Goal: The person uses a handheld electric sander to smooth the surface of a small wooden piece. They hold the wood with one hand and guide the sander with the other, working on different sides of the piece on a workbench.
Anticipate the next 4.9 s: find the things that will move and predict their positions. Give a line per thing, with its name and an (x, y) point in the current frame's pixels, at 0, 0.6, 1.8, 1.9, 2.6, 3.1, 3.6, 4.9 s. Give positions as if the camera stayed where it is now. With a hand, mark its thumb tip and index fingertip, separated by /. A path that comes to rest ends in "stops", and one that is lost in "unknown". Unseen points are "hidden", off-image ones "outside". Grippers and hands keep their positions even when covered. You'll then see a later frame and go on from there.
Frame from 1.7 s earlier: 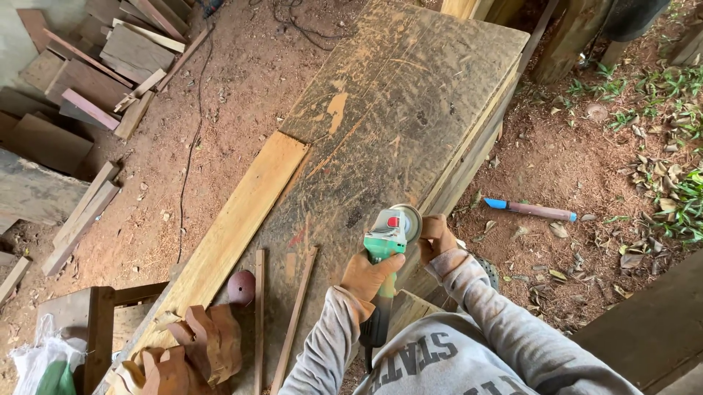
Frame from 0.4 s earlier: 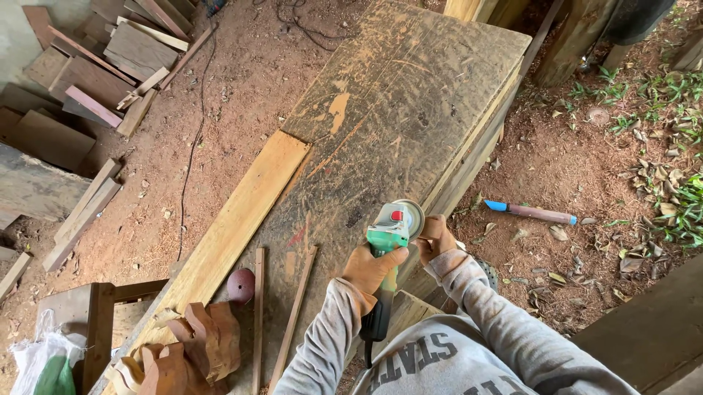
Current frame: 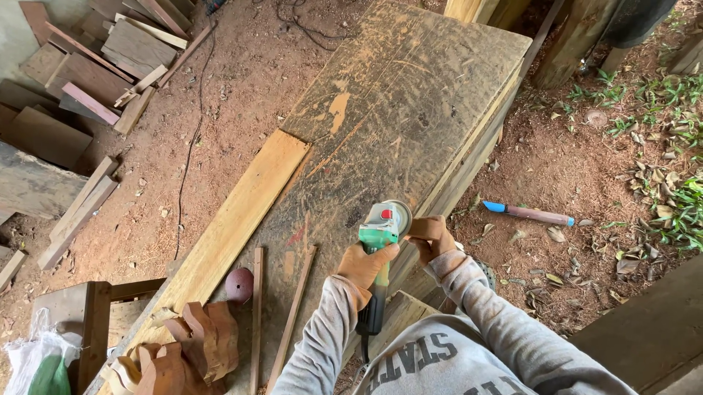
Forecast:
green angle grinder sander: (378, 240) (390, 239) (368, 241) (369, 243) (386, 250) (376, 247) (373, 243) (364, 246)
left hand: (401, 246)/(386, 252) (419, 252)/(404, 254) (394, 247)/(377, 253) (394, 248)/(379, 256) (407, 258)/(394, 261) (402, 258)/(387, 260) (400, 250)/(387, 258) (384, 250)/(379, 260)
right hand: (402, 233)/(419, 217) (413, 237)/(423, 220) (407, 234)/(415, 225) (405, 234)/(418, 221) (417, 234)/(424, 219) (406, 235)/(422, 220) (404, 232)/(417, 219) (403, 243)/(394, 236)

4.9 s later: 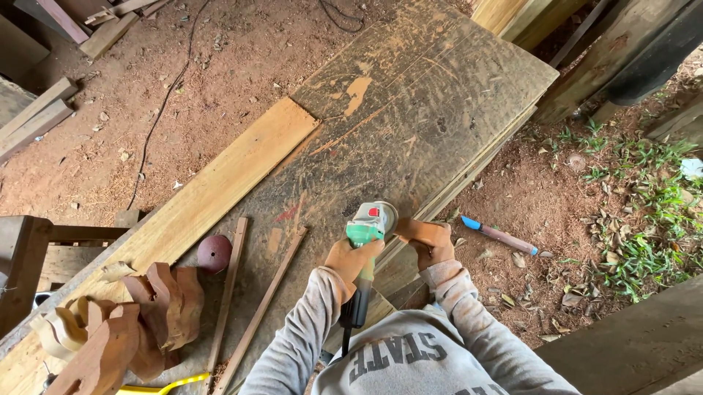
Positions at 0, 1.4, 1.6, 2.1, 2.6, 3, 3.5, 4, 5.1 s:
green angle grinder sander: (364, 234) (379, 227) (361, 234) (284, 288) (304, 300) (298, 297) (354, 263) (372, 251) (387, 253)
small curved reddish wooden piece: (421, 232) (425, 233) (422, 232) (423, 231) (422, 224) (419, 230) (400, 235) (405, 243) (412, 244)
left hand: (385, 242)/(375, 251) (406, 247)/(388, 244) (385, 247)/(371, 253) (300, 293)/(299, 296) (318, 307)/(316, 310) (315, 303)/(313, 305) (375, 278)/(367, 269) (402, 264)/(374, 262) (409, 271)/(375, 263)
right hand: (407, 240)/(401, 230) (400, 232)/(420, 223) (407, 236)/(417, 226) (420, 245)/(434, 222) (430, 242)/(444, 222) (434, 255)/(447, 236) (418, 255)/(416, 230) (411, 256)/(408, 235) (414, 258)/(416, 246)

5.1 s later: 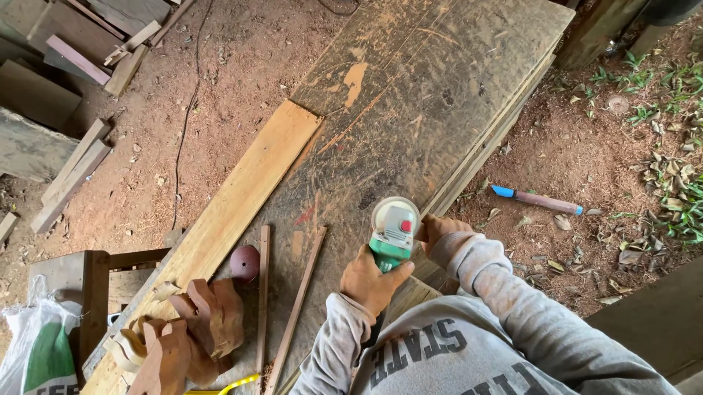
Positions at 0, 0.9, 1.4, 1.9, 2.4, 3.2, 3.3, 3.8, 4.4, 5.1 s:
green angle grinder sander: (390, 248) (390, 256) (364, 242) (364, 238) (366, 238) (353, 240) (356, 240) (365, 235) (367, 241) (365, 243)
small curved reddish wooden piece: (422, 230) (424, 231) (407, 226) stops
left hand: (414, 263)/(381, 260) (417, 266)/(387, 263) (386, 254)/(359, 254) (384, 251)/(356, 251) (385, 249)/(356, 248) (376, 251)/(346, 252) (379, 251)/(351, 252) (387, 246)/(357, 245) (389, 250)/(360, 247) (388, 251)/(360, 251)

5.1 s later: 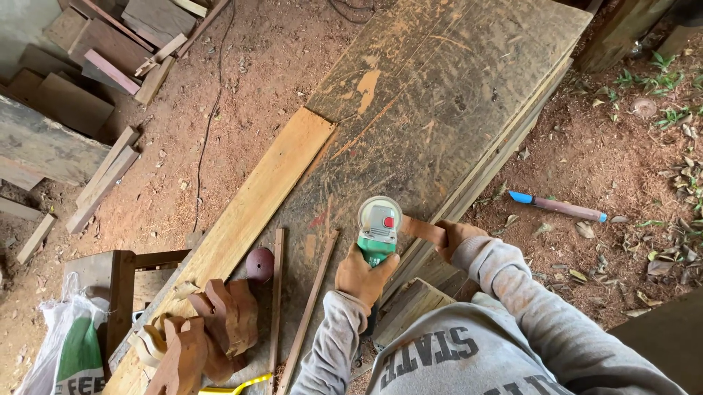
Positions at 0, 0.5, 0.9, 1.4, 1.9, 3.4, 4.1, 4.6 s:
green angle grinder sander: (377, 246) (372, 243) (372, 242) (372, 241) (382, 244) (357, 263) (376, 254) (377, 258)
small curved reddish wooden piece: (423, 230) (423, 232) (424, 231) (426, 232) (424, 230) (430, 194) (419, 184) (416, 183)
left hand: (400, 255)/(372, 253) (400, 252)/(374, 251) (394, 246)/(381, 254) (389, 245)/(382, 255) (406, 256)/(374, 254) (374, 275)/(373, 263) (394, 271)/(392, 253) (394, 275)/(392, 258)
right hand: (443, 248)/(438, 231) (444, 248)/(440, 231) (443, 248)/(438, 230) (443, 248)/(438, 230) (441, 248)/(437, 230) (433, 232)/(439, 190) (419, 224)/(419, 177) (413, 220)/(415, 172)

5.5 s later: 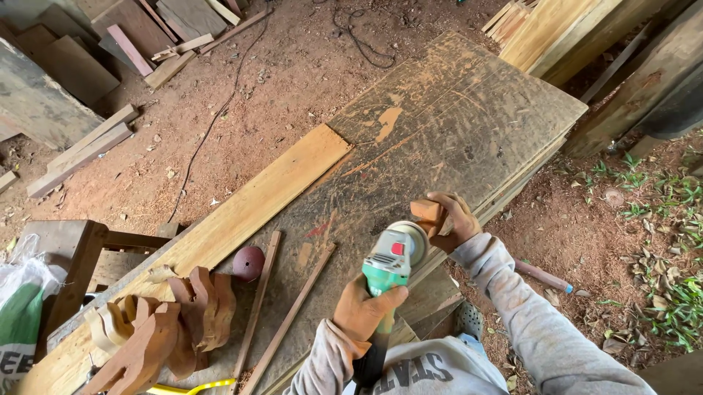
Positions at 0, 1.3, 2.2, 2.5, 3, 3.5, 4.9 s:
right hand: (423, 234)/(431, 196) (429, 219)/(426, 202) (426, 230)/(427, 201) (427, 234)/(431, 198) (431, 227)/(439, 198) (427, 224)/(430, 201) (425, 233)/(434, 194)

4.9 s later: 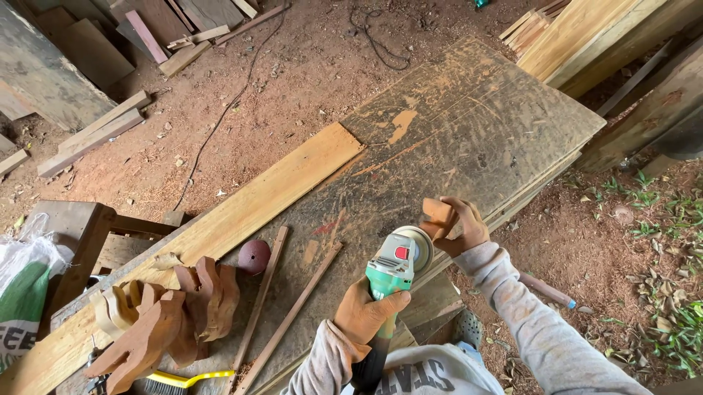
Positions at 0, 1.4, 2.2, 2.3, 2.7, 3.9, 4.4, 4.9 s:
green angle grinder sander: (389, 276) (391, 275) (384, 276) (382, 277) (388, 277) (385, 277) (386, 270) (354, 280)
left hand: (403, 299)/(401, 283) (404, 298)/(404, 280) (400, 296)/(397, 279) (397, 297)/(395, 279) (402, 298)/(401, 280) (400, 297)/(400, 278) (401, 291)/(400, 269) (370, 295)/(368, 285)

